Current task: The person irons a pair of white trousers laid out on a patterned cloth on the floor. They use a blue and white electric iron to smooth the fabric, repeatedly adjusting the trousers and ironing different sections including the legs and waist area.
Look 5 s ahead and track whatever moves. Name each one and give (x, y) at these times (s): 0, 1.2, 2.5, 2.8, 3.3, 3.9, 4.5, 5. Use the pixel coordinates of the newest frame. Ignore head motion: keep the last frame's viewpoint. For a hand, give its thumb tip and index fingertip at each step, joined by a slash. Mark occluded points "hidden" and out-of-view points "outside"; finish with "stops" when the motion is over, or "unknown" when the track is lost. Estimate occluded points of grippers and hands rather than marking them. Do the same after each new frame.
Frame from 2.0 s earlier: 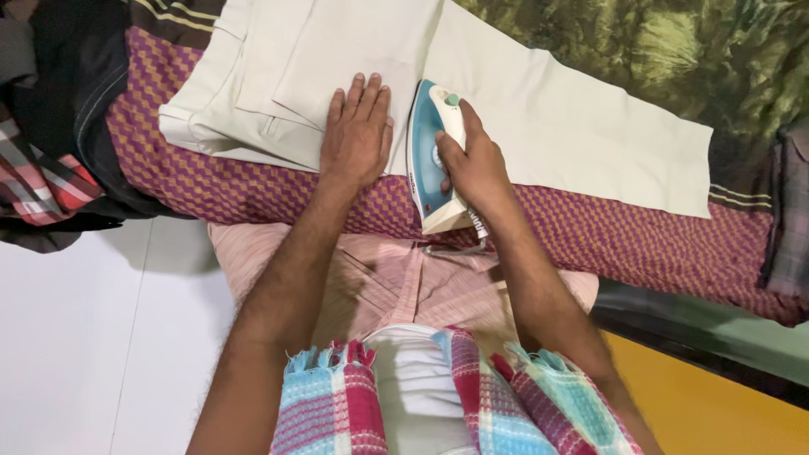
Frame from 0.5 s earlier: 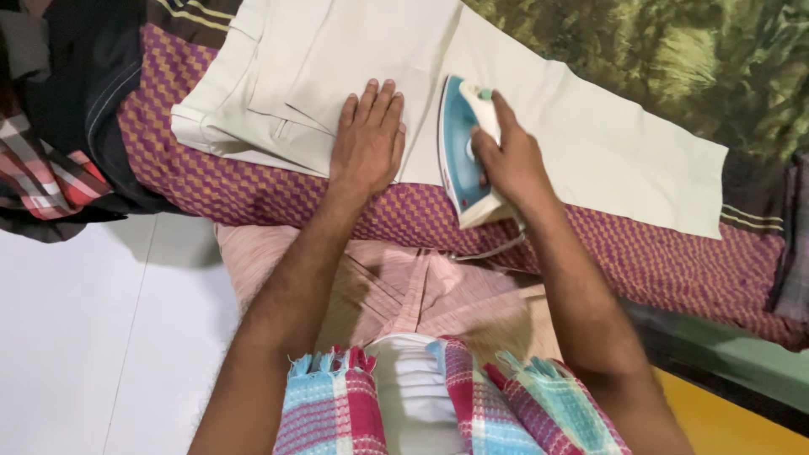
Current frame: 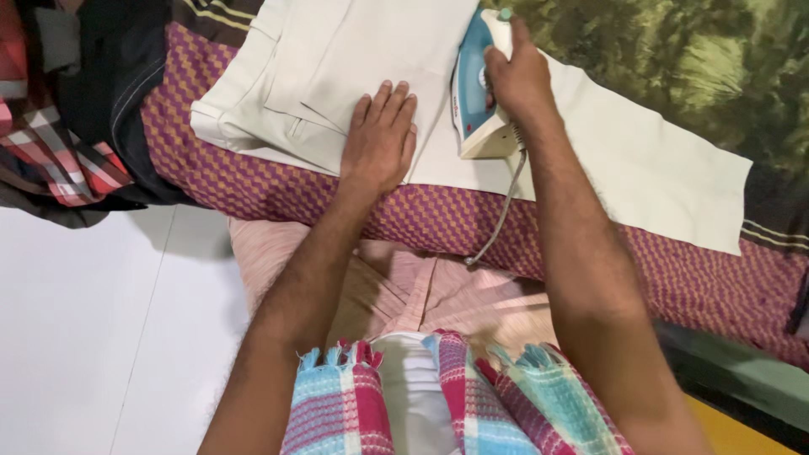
blue and white electric iron: (484, 86) (511, 112) (527, 194) (530, 142) (513, 169) (497, 100) (520, 160) (523, 153)
white trousers: (440, 107) (440, 107) (440, 107) (440, 107) (440, 107) (440, 107) (463, 119) (458, 124)
left hand: (412, 129)/(410, 97) (434, 152)/(409, 94) (429, 147)/(408, 95) (425, 138)/(408, 95) (420, 135)/(408, 95) (418, 133)/(409, 94) (485, 38)/outside (497, 24)/outside
right hand: (490, 52)/(514, 14) (520, 84)/(544, 53) (531, 179)/(553, 142) (536, 119)/(558, 86) (517, 156)/(531, 116) (502, 74)/(519, 34) (527, 148)/(542, 105) (530, 139)/(545, 96)

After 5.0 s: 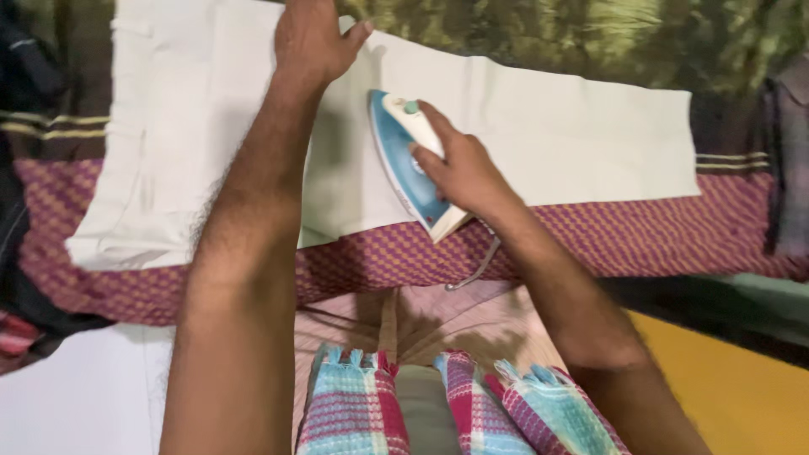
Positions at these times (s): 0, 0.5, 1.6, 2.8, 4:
blue and white electric iron: (413, 164) (408, 166) (382, 106) (381, 118) (424, 118)
white trousers: (360, 142) (356, 145) (340, 156) (316, 155) (324, 157)
left hand: (363, 31)/(332, 2) (312, 33)/(316, 4) (271, 161)/(271, 143) (280, 169)/(273, 177) (280, 168)/(275, 172)
right hand: (412, 149)/(418, 99) (407, 153)/(413, 104) (373, 86)/(381, 28) (377, 104)/(391, 56) (414, 82)/(435, 34)

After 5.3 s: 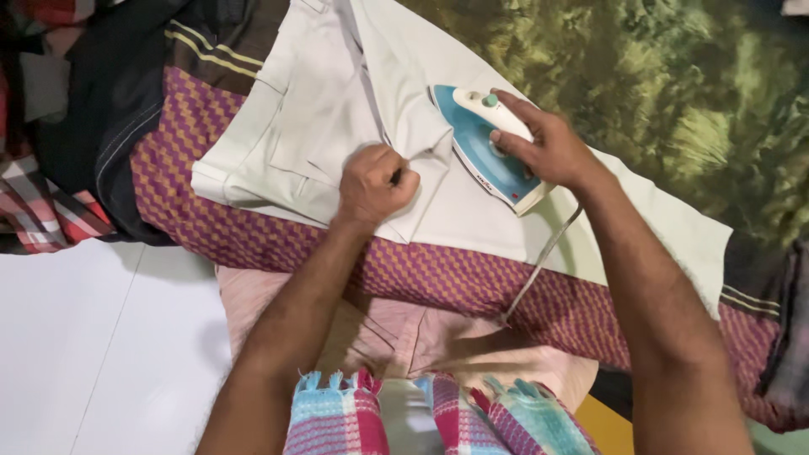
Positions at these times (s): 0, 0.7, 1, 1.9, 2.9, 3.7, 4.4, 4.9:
blue and white electric iron: (490, 145) (478, 115) (463, 93) (411, 20) (407, 22) (422, 28) (464, 78) (438, 49)
left hand: (402, 166)/(396, 172) (401, 171)/(398, 175) (405, 170)/(402, 175) (407, 181)/(401, 185) (408, 181)/(399, 188) (403, 179)/(392, 187) stops
right hand: (495, 138)/(498, 92) (479, 109)/(487, 56) (470, 91)/(471, 33) outside outside (419, 13)/outside (463, 68)/(466, 12) (441, 38)/outside

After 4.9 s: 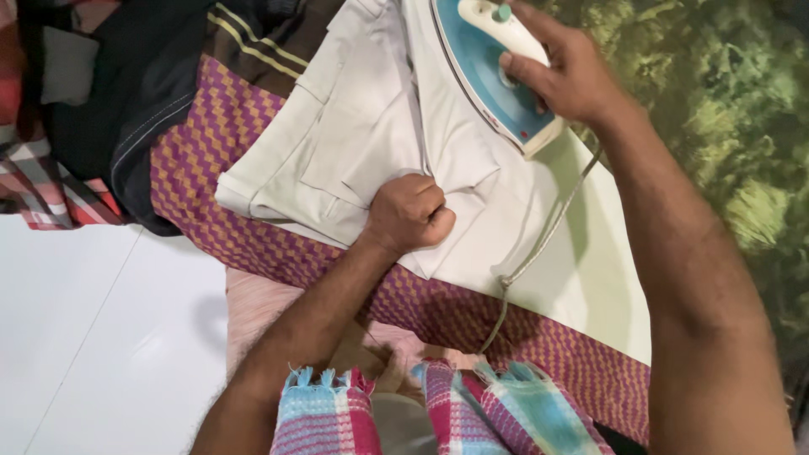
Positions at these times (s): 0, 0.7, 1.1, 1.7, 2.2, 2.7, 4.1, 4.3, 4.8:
blue and white electric iron: (499, 73) (503, 85) (555, 151) (484, 74) (492, 83) (549, 207) (546, 210) (535, 247) (534, 182)
white trousers: (484, 190) (478, 187) (473, 190) (477, 186) (479, 185) (472, 194) (475, 192) (467, 186) (473, 184)
left hand: (441, 205)/(429, 211) (430, 198)/(418, 207) (426, 198)/(413, 208) (436, 200)/(425, 206) (430, 194)/(421, 201) (428, 194)/(419, 201) (431, 178)/(437, 155) (430, 174)/(425, 162) (474, 163)/(479, 124)
right hand: (506, 63)/(511, 7) (507, 67)/(515, 15) (561, 146)/(575, 96) (486, 69)/(479, 18) (494, 70)/(498, 26) (552, 196)/(561, 148) (556, 190)/(585, 161) (547, 225)/(564, 190) (544, 163)/(566, 128)

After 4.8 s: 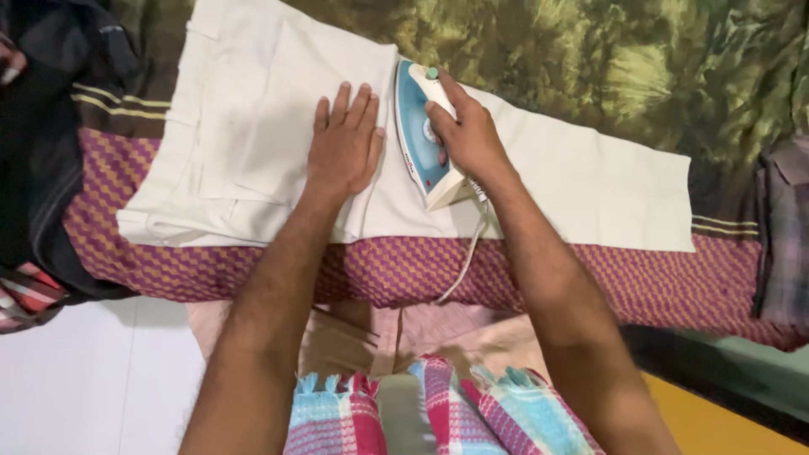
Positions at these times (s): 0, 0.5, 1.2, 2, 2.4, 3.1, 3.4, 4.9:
blue and white electric iron: (430, 133) (424, 188) (456, 183) (450, 201) (415, 215) (416, 196) (435, 200) (482, 185)
left hand: (380, 135)/(372, 99) (372, 131)/(372, 100) (391, 153)/(379, 111) (219, 235)/(195, 224) (176, 208)/(174, 227) (345, 170)/(342, 140) (373, 172)/(358, 138) (369, 173)/(355, 139)
right hand: (428, 113)/(440, 76) (424, 164)/(435, 131) (459, 155)/(480, 124) (458, 178)/(476, 141) (417, 195)/(439, 158) (416, 171)/(439, 135) (437, 176)/(460, 142) (488, 161)/(509, 134)

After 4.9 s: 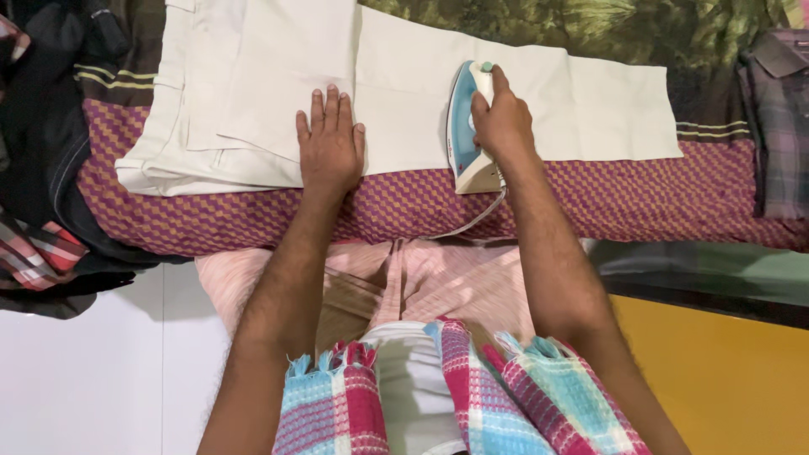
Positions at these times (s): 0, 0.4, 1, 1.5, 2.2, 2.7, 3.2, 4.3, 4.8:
blue and white electric iron: (473, 126) (481, 150) (497, 147) (507, 131) (464, 82) (493, 97) (518, 117) (428, 71) (481, 140)
left hand: (360, 129)/(342, 96) (361, 130)/(344, 99) (359, 129)/(343, 97) (360, 127)/(345, 98) (378, 111)/(360, 76) stops
right hand: (475, 98)/(495, 69) (484, 122)/(503, 92) (500, 117)/(519, 88) (504, 103)/(523, 70) (465, 49)/(483, 19) (499, 63)/(517, 36) (526, 84)/(545, 57) (426, 41)/(441, 12) (478, 117)/(490, 82)

